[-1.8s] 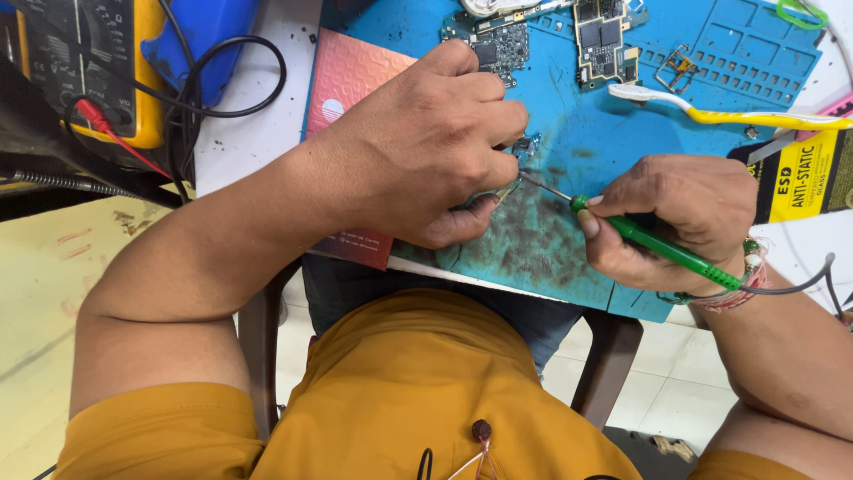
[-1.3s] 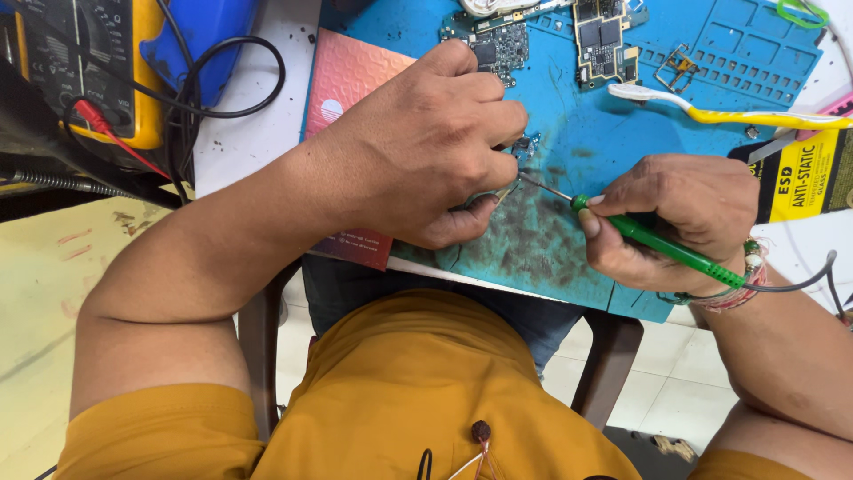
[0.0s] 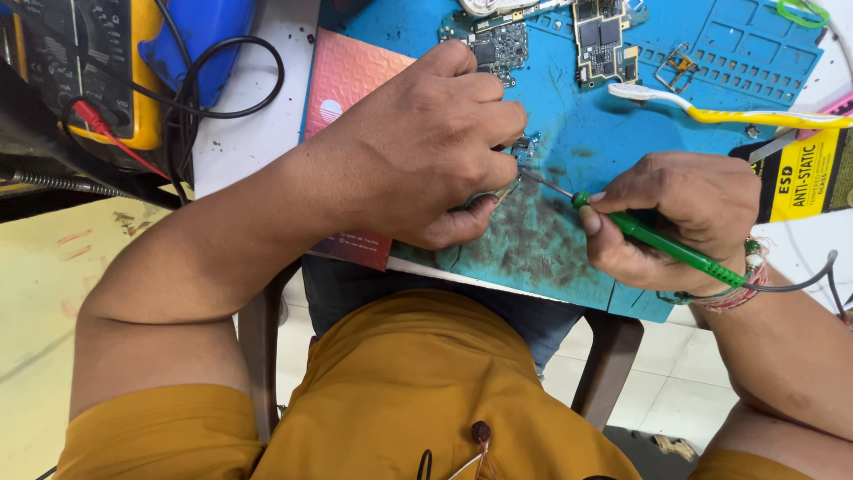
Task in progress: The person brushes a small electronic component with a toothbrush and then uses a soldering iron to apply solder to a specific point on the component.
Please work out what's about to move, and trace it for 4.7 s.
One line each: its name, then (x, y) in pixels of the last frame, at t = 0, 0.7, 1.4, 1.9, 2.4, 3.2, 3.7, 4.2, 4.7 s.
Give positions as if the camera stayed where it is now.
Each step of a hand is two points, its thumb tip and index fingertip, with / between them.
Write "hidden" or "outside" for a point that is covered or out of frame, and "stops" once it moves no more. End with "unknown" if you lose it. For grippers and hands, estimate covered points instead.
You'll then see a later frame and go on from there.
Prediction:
green soldering iron: (634, 228) (633, 224) (674, 188) (642, 226) (666, 204) (648, 211) (613, 233) stops
right hand: (589, 206)/(608, 201) (587, 203)/(608, 200) (634, 173)/(650, 163) (618, 212)/(601, 191) (624, 183)/(649, 187) (606, 193)/(630, 177) (571, 214)/(589, 207) stops

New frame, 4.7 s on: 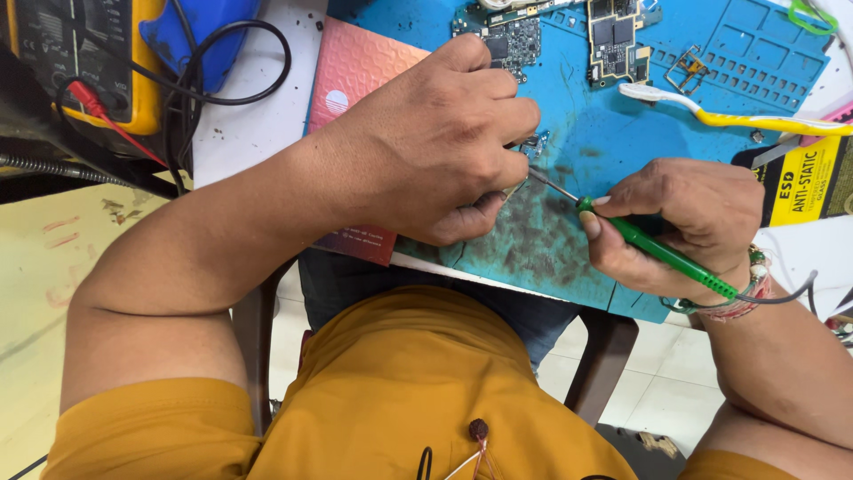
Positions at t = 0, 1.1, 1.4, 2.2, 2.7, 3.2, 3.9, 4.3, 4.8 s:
small circuit board with charging port: (529, 147) (530, 147) (530, 147) (530, 147) (530, 147) (530, 147) (527, 154) (524, 161) (524, 163)
left hand: (492, 199)/(475, 182) (494, 200)/(477, 183) (495, 198)/(475, 182) (495, 197)/(475, 183) (496, 198)/(476, 181) (495, 200)/(476, 184) (501, 185)/(506, 135) (494, 186)/(507, 154) (504, 187)/(508, 154)

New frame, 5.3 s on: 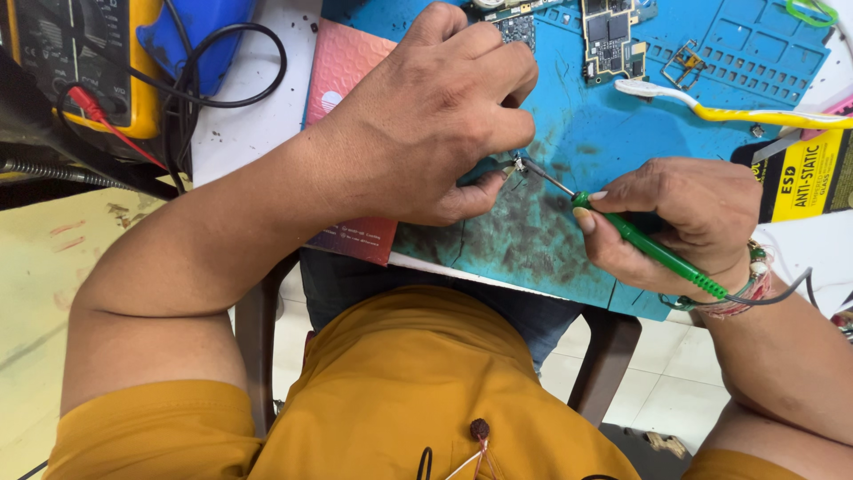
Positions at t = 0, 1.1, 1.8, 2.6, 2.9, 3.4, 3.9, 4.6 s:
green soldering iron: (626, 231) (630, 233) (634, 239) (627, 232) (627, 232) (644, 227) (639, 215) (625, 245)
left hand: (496, 177)/(492, 147) (501, 175)/(489, 148) (499, 178)/(486, 150) (498, 175)/(483, 151) (498, 176)/(489, 148) (500, 181)/(490, 151) (518, 195)/(508, 120) (500, 181)/(507, 129)
right hand: (584, 209)/(608, 204) (589, 210)/(610, 205) (591, 215)/(615, 213) (587, 210)/(605, 206) (585, 209)/(604, 206) (603, 198)/(625, 195) (605, 193)/(624, 187) (606, 245)/(589, 240)

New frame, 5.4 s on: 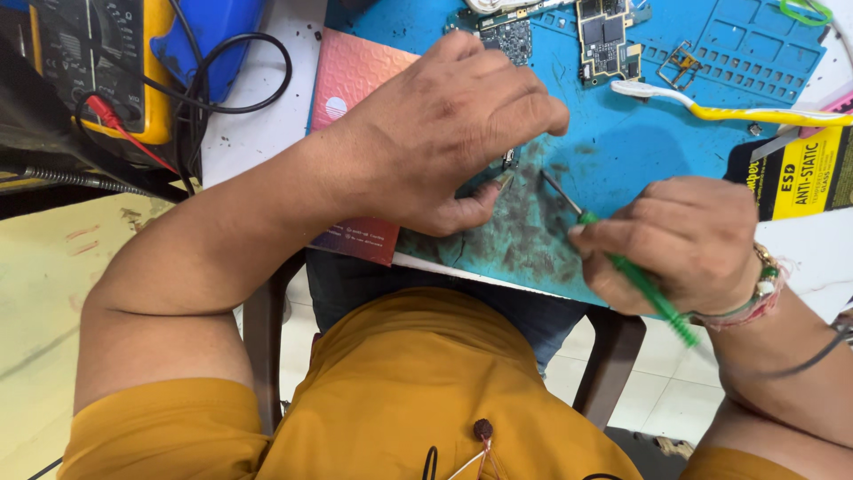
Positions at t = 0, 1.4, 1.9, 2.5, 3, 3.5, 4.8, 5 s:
green soldering iron: (620, 260) (636, 222) stops
small circuit board with charging port: (507, 156) (522, 137) (520, 136) (519, 136) (520, 135) (519, 135) (514, 156) (515, 144)
left hand: (486, 184)/(548, 126) (493, 178)/(471, 168) (498, 178)/(476, 168) (497, 178)/(474, 168) (498, 178)/(473, 168) (498, 177)/(476, 167) (494, 186)/(491, 146) (491, 181)/(495, 124)
right hand: (596, 236)/(588, 233) (592, 204)/(614, 194) (591, 199)/(610, 189) (591, 200)/(609, 190) (590, 199)/(609, 190) (592, 197)/(610, 189) (592, 204)/(609, 197) (595, 200)/(616, 192)

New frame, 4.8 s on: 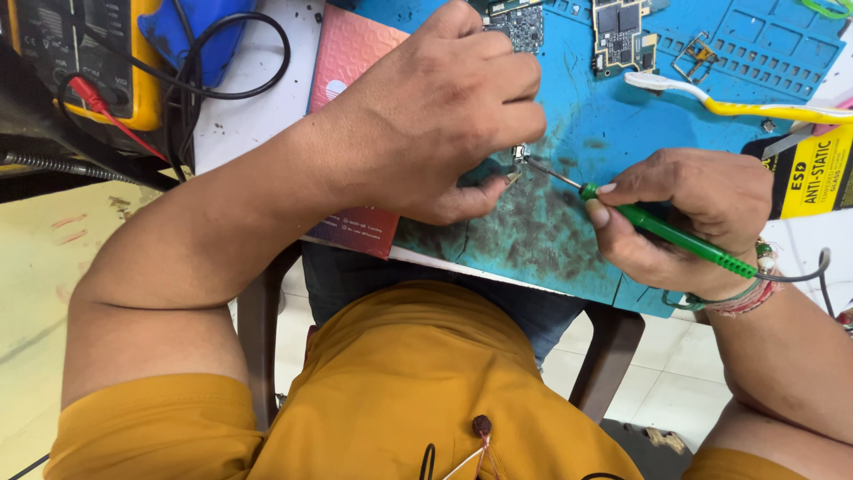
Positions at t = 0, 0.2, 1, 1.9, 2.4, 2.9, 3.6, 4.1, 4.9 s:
green soldering iron: (642, 220) (646, 216) (628, 225) stops
left hand: (499, 179)/(498, 138) (496, 175)/(502, 115) (492, 182)/(505, 137) stops
right hand: (599, 200)/(618, 192) (602, 195)/(625, 187) (587, 209)/(604, 202) (585, 208)/(602, 201) (584, 213)/(601, 205) (583, 208)/(602, 203) (583, 213)/(598, 208) (588, 207)/(604, 201) (585, 213)/(599, 207)

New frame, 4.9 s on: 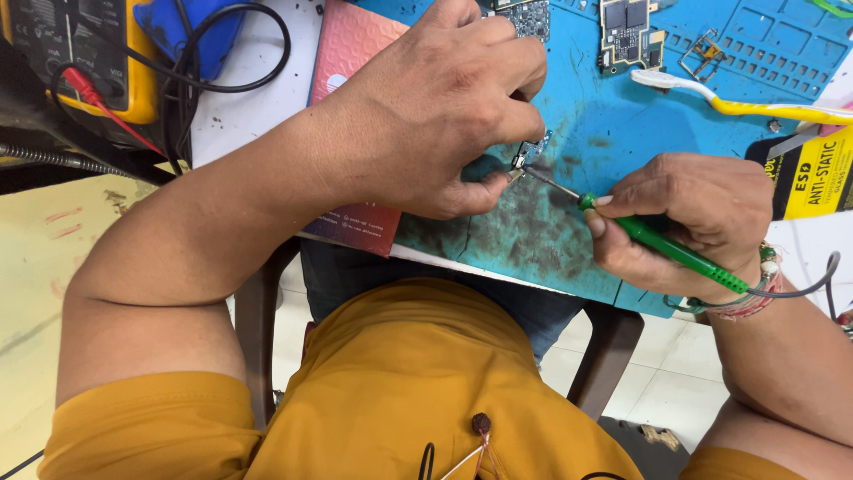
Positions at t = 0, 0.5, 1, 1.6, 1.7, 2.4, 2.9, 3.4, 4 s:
right hand: (595, 214)/(611, 208) (594, 215)/(611, 210) (597, 212)/(614, 210) (598, 215)/(615, 210) (599, 214)/(616, 212) (593, 215)/(613, 210) (595, 214)/(615, 208) (608, 212)/(627, 206) (608, 206)/(632, 202)

